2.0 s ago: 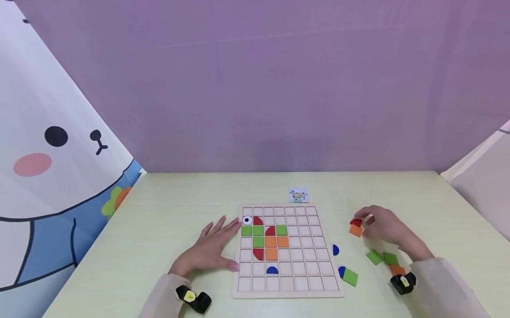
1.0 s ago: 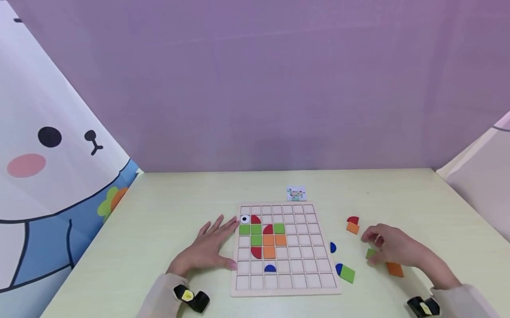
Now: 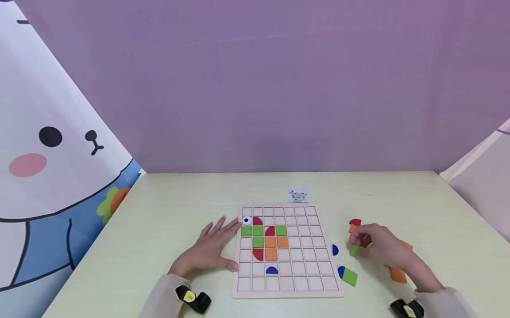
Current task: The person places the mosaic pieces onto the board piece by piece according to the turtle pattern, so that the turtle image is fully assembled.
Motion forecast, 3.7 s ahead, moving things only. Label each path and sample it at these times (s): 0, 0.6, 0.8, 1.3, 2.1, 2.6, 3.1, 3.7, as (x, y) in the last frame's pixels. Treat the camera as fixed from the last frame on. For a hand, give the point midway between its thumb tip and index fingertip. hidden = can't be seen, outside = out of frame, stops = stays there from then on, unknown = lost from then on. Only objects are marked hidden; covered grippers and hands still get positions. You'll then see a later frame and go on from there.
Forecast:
green square tile: (355, 250) (332, 238) (321, 239) (301, 243) (284, 253) stops
right hand: (353, 253) (328, 239) (318, 238) (298, 242) (282, 251) stops

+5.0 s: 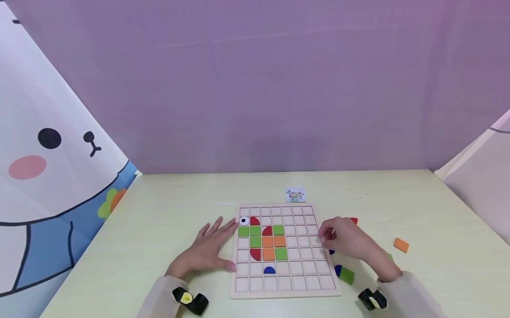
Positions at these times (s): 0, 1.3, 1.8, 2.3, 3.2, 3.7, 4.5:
orange square tile: hidden (351, 229) (351, 229) (351, 232) (340, 237) (332, 234) hidden
right hand: (319, 244) (363, 234) (357, 232) (351, 236) (340, 238) (332, 236) unknown

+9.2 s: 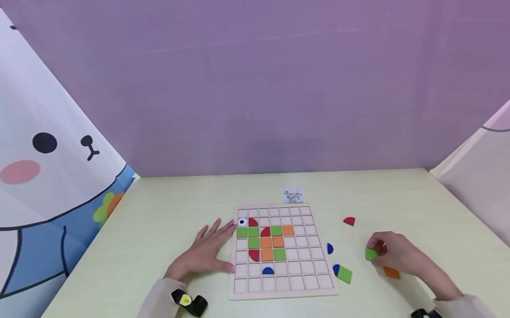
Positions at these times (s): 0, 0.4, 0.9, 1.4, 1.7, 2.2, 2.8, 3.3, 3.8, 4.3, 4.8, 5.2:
green square tile: (371, 254) (359, 251) (343, 243) (322, 238) (311, 238) (296, 239) (290, 241) stops
right hand: (369, 257) (358, 253) (344, 244) (321, 238) (308, 237) (293, 237) (288, 239) (288, 239) (288, 239) (299, 239) (318, 244) (337, 252)

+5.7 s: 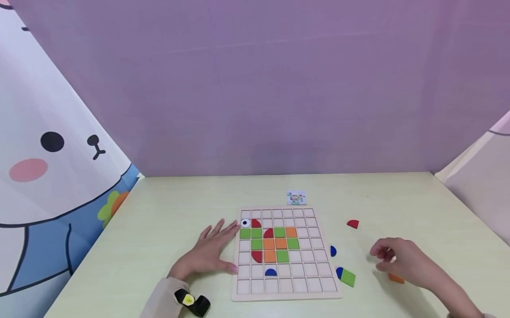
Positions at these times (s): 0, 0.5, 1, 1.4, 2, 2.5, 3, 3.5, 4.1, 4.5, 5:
orange square tile: (396, 278) (394, 272) (391, 275) (374, 270) (349, 254) (324, 248) (305, 246) (296, 254) stops
right hand: (373, 264) (392, 276) (393, 278) (376, 272) (350, 255) (324, 248) (304, 245) (295, 252) stops

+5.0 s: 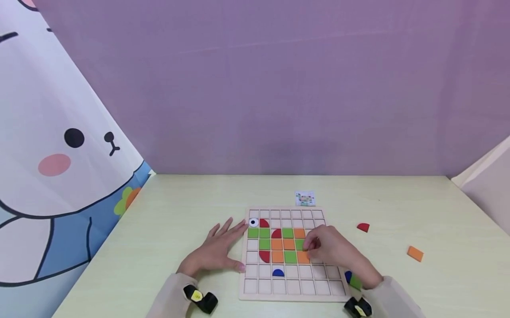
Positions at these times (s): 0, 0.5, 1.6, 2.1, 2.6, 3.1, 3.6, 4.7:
red quarter-circle tile: (363, 227) (363, 227) (363, 227) (362, 227) (355, 230) (340, 226) (322, 229) hidden
right hand: (304, 254) (321, 248) (365, 227) (360, 231) (352, 234) (335, 229) (320, 230) unknown

